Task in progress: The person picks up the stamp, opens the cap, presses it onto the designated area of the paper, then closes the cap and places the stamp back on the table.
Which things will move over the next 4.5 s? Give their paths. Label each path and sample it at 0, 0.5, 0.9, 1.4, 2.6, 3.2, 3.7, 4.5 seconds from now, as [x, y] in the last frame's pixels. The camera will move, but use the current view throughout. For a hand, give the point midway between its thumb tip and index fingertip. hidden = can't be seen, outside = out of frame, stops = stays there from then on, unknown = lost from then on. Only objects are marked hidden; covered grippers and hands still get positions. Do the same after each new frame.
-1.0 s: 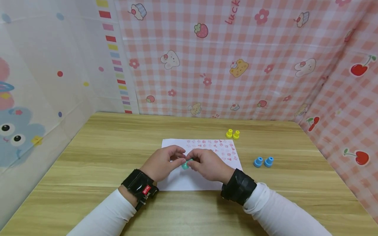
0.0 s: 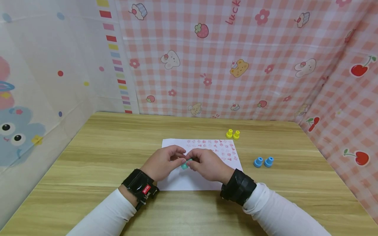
mint green stamp: [185, 165] [187, 162] [185, 158] [184, 156] [186, 152] [196, 143] [196, 139] [188, 147]
mint green stamp cap: hidden hidden hidden hidden [179, 151] [174, 145] stops
left hand: [186, 155] [187, 156] [186, 158] [186, 156] [183, 152] [177, 146] stops

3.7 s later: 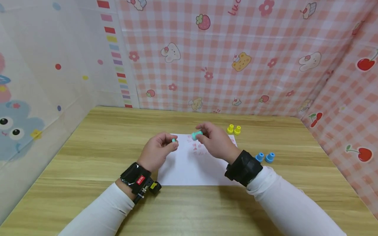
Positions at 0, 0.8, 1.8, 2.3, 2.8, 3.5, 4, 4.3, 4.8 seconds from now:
mint green stamp: [197, 135] [188, 143] [193, 132] [188, 143] [187, 147] [224, 132] [273, 138] [272, 140] [271, 143]
mint green stamp cap: [174, 140] [173, 140] [174, 141] [179, 143] [181, 146] hidden hidden hidden hidden
left hand: [177, 140] [177, 140] [177, 140] [182, 144] [184, 146] [184, 144] [172, 141] stops
right hand: [194, 134] [187, 140] [192, 132] [188, 144] [186, 148] [219, 133] [265, 135] [266, 137] [264, 139]

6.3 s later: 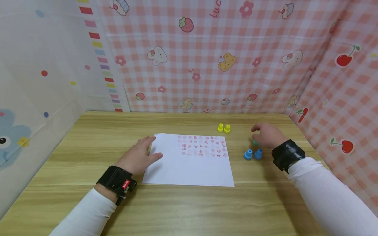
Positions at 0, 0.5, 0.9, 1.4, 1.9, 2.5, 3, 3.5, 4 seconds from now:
blue stamp: [248, 155] [246, 155] [240, 148] [216, 146] [196, 152] [188, 156] [186, 156] stops
right hand: [248, 133] [241, 151] [236, 147] [214, 145] [195, 151] [187, 154] [184, 155] stops

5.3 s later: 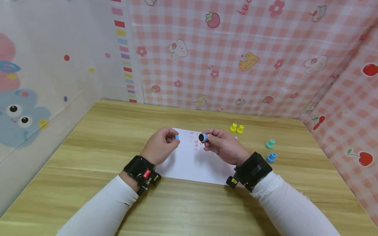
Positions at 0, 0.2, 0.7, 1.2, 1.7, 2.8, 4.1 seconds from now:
blue stamp: [204, 138] [201, 135] [192, 140] [191, 142] [190, 141] [195, 143] [197, 146]
blue stamp cap: [177, 137] [176, 137] [175, 137] [176, 137] [176, 137] [176, 138] [191, 146]
left hand: [179, 137] [177, 137] [177, 136] [178, 137] [178, 137] [178, 138] [192, 145]
right hand: [202, 135] [201, 133] [190, 137] [189, 139] [188, 140] [192, 140] [198, 145]

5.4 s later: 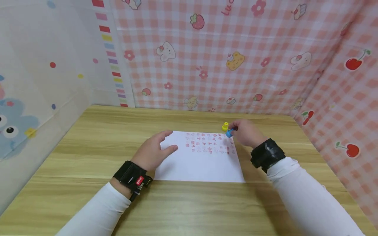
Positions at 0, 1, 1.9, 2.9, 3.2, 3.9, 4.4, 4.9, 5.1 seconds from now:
blue stamp: [230, 132] [239, 134] stops
blue stamp: [262, 154] [262, 154] [262, 154] [261, 153] [260, 152] [230, 149] [204, 150] [192, 151] [190, 151]
right hand: [225, 131] [236, 131] [247, 134] [254, 152] [252, 151] [224, 150] [202, 151] [192, 150] [190, 151]

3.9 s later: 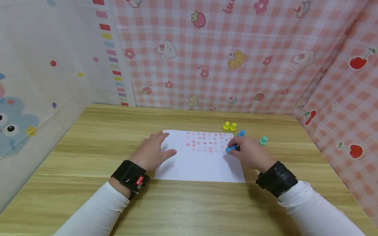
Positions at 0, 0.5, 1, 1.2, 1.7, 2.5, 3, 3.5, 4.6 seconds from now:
blue stamp: [231, 149] [205, 150] [193, 150] [191, 150] [188, 152] stops
left hand: [172, 141] [177, 143] [182, 147] [184, 149] stops
right hand: [225, 150] [203, 151] [192, 150] [190, 150] [188, 151] [185, 151] stops

